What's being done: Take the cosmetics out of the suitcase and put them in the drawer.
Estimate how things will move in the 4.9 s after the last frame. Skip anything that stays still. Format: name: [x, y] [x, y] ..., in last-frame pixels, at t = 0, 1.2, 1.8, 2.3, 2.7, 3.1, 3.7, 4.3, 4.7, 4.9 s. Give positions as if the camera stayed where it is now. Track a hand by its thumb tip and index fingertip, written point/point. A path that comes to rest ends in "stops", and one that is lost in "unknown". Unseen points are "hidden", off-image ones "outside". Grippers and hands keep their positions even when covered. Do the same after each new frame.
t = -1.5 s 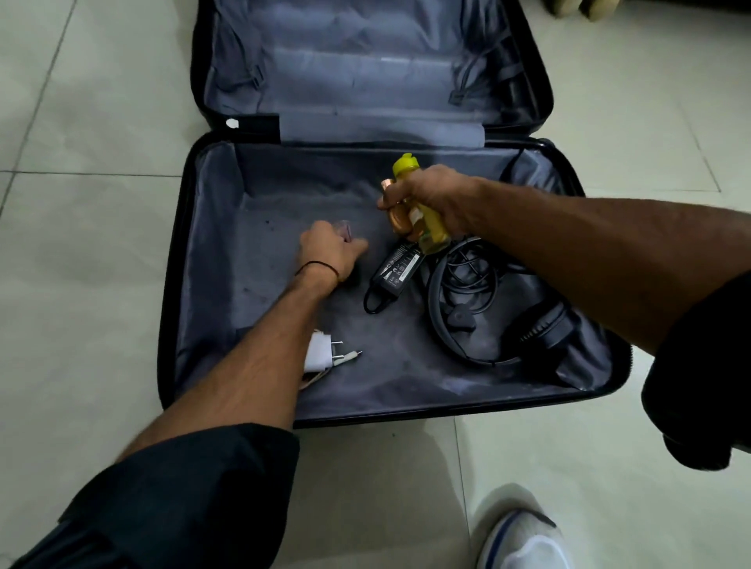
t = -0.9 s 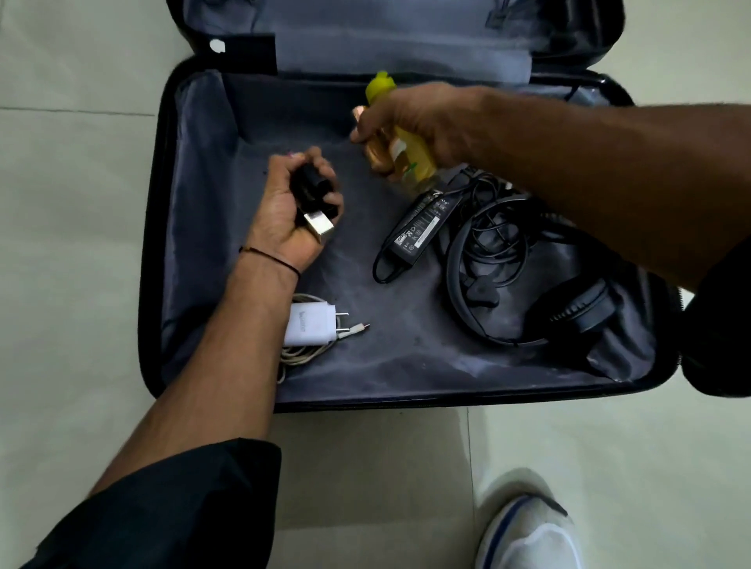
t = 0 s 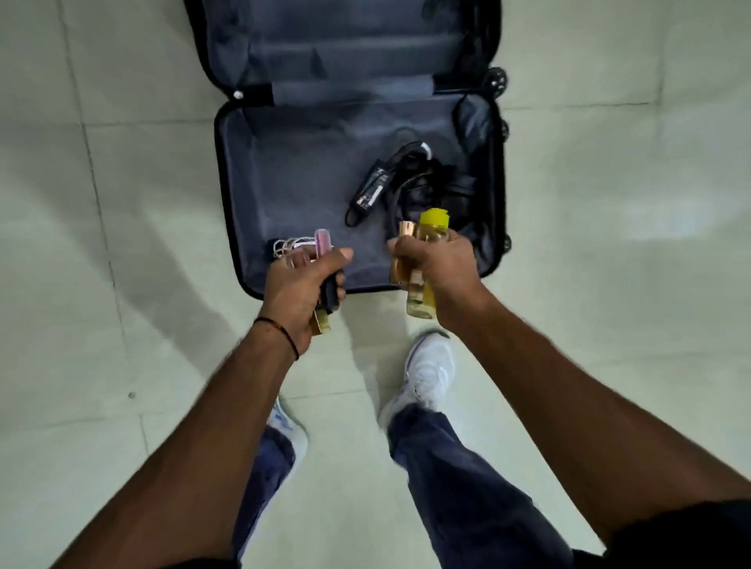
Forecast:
yellow-capped oil bottle: [426, 265] hidden hidden hidden hidden outside outside outside outside outside
brown nail polish with copper cap: [402, 252] hidden hidden hidden hidden outside outside outside outside outside
pink lip gloss with black cap: [326, 270] hidden hidden hidden hidden hidden outside outside outside outside
brown lipstick with gold cap: [319, 317] hidden hidden hidden hidden hidden outside outside outside outside

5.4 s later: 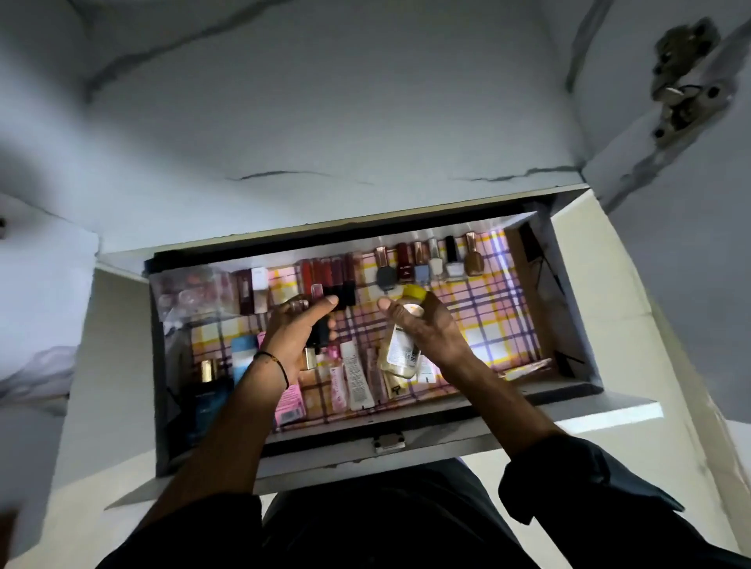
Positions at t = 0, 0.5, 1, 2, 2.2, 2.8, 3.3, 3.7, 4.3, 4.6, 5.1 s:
yellow-capped oil bottle: [404, 337] [308, 361] [319, 371] [320, 379] stops
pink lip gloss with black cap: [319, 314] [196, 370] [229, 353] [279, 335] [314, 344] [352, 331] [328, 306] [294, 295] [285, 286] stops
brown lipstick with gold cap: [310, 354] hidden hidden [279, 371] [303, 378] [317, 379] [301, 373] hidden hidden hidden [293, 339]
left hand: [336, 300]/[338, 305] [231, 336]/[230, 348] [273, 339]/[271, 331] [304, 312]/[313, 310] [335, 324]/[341, 319] [353, 331]/[354, 328] [321, 325]/[324, 323] [308, 322]/[309, 321] [298, 302]/[284, 304] [299, 290]/[296, 295] [292, 295]/[305, 290]
right hand: [385, 306]/[395, 313] [277, 345]/[293, 318] [316, 347]/[310, 331] [337, 311]/[338, 306] [347, 297]/[344, 312] [366, 296]/[363, 300] [340, 294]/[342, 279] [313, 290]/[311, 274] [365, 297]/[362, 289] [362, 297]/[357, 289] [320, 304]/[318, 307]

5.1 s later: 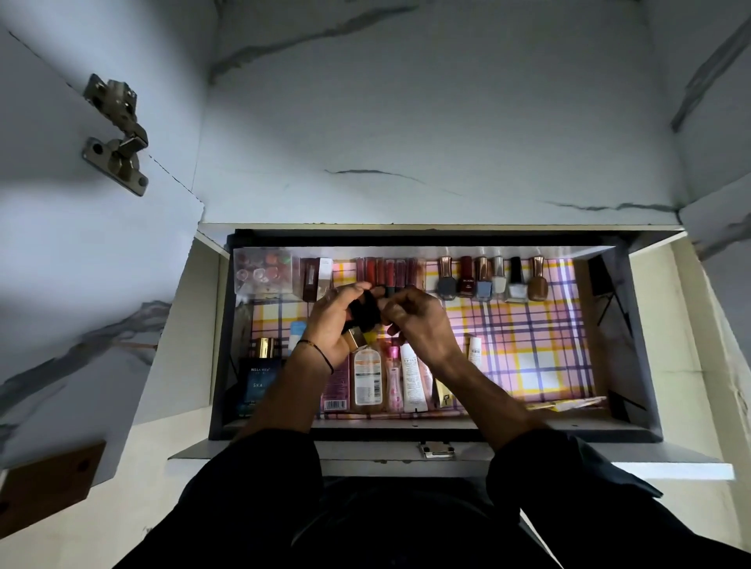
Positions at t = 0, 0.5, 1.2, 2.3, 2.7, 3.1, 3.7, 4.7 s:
brown lipstick with gold cap: [353, 332] [355, 333] [349, 345] [347, 270] [348, 271] [338, 276] [336, 283] [336, 283]
black lipstick tube: [364, 310] [366, 314] [362, 325] [409, 328] [412, 330] [403, 327] [358, 283] [350, 285]
black lipstick tube: [372, 312] [375, 322] hidden [417, 329] [420, 331] [411, 329] [363, 276] [355, 282]
left hand: [360, 290]/[370, 288] [357, 279]/[380, 291] [353, 312]/[368, 312] [347, 278]/[342, 272] [342, 285]/[341, 274] [345, 290]/[336, 272] [328, 304]/[326, 293] [329, 308]/[329, 289]
right hand: [387, 304]/[384, 306] [371, 318]/[369, 319] [352, 331]/[345, 320] [413, 328]/[408, 324] [418, 331]/[414, 327] [407, 326]/[401, 325] [359, 270]/[359, 282] [345, 280]/[358, 286]

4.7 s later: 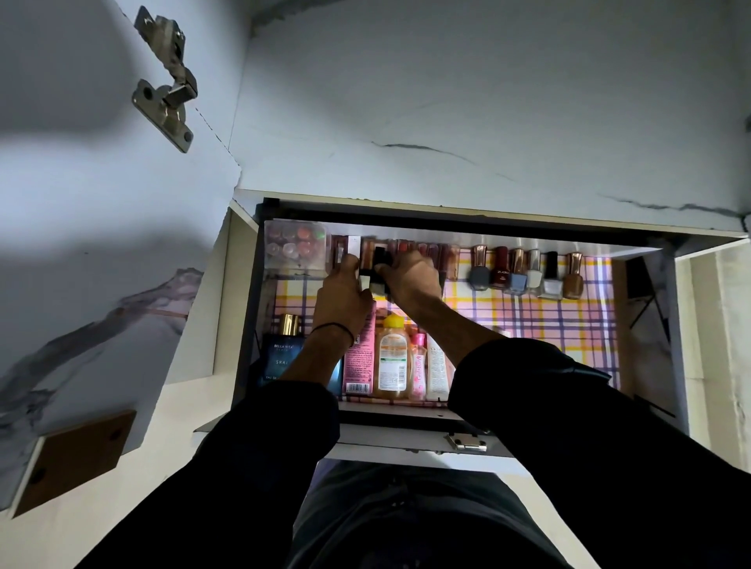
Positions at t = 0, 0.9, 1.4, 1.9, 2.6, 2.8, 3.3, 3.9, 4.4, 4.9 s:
black lipstick tube: [386, 265] [379, 293] [379, 299] [378, 296] [423, 285] [435, 285] [440, 284] [440, 284] [385, 261] [387, 263]
left hand: [360, 289]/[360, 270] [357, 287]/[360, 265] [362, 298]/[359, 272] [356, 310]/[355, 291] [391, 282]/[391, 258] [405, 281]/[401, 260] [399, 291]/[390, 260] [404, 288]/[399, 250] [355, 281]/[356, 279] [374, 296]/[372, 277]
right hand: [376, 262]/[388, 269] [377, 280]/[374, 279] [422, 304]/[418, 306] [377, 298]/[379, 300] [425, 289]/[427, 297] [444, 283]/[443, 289] [450, 284]/[450, 285] [449, 277]/[447, 280] [385, 253]/[391, 262] [443, 301]/[437, 312]

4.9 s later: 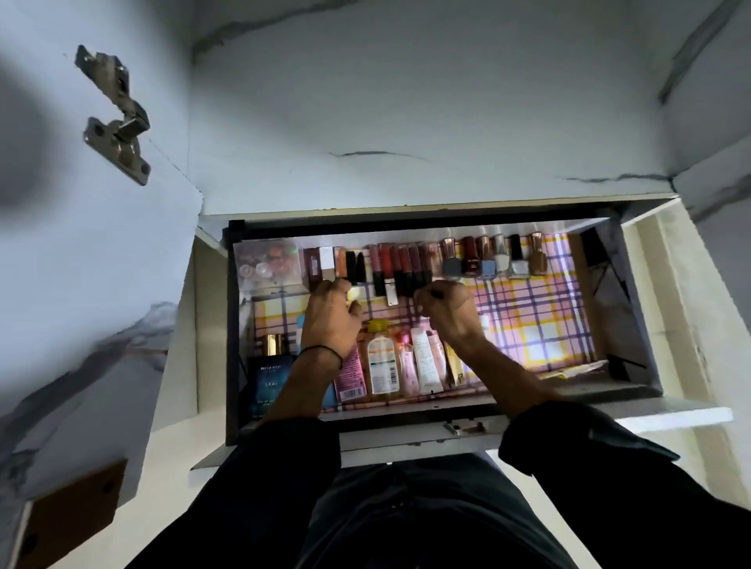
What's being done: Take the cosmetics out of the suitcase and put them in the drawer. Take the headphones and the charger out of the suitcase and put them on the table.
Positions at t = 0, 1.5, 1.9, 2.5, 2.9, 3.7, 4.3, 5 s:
left hand: [353, 302]/[348, 284] outside outside outside outside outside outside outside
right hand: [420, 296]/[416, 307] outside outside outside outside outside outside outside

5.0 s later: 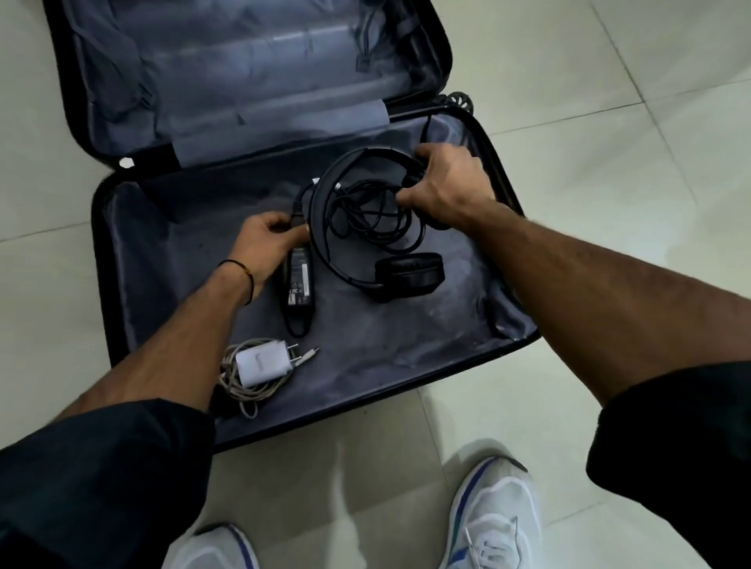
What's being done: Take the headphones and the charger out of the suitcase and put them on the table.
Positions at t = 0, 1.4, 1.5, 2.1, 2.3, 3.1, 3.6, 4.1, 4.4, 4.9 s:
black rectangular cosmetic box: hidden [221, 367] [220, 365] [372, 223] hidden hidden hidden hidden hidden hidden
black headphones: [378, 221] [393, 204] [393, 204] [393, 204] [393, 204] hidden hidden hidden hidden hidden
black laptop charger with cable: [298, 272] [319, 250] [319, 250] [319, 250] [319, 250] hidden hidden hidden hidden hidden
white phone charger with cable: [263, 363] [312, 317] [311, 319] [311, 319] hidden hidden hidden hidden hidden hidden
left hand: [313, 229]/[312, 225] [196, 283]/[201, 259] [192, 282]/[201, 262] [236, 302]/[244, 289] [419, 281]/[435, 246] unknown
right hand: [396, 195]/[406, 174] [211, 376]/[240, 344] [209, 380]/[237, 340] [375, 208]/[350, 214] unknown

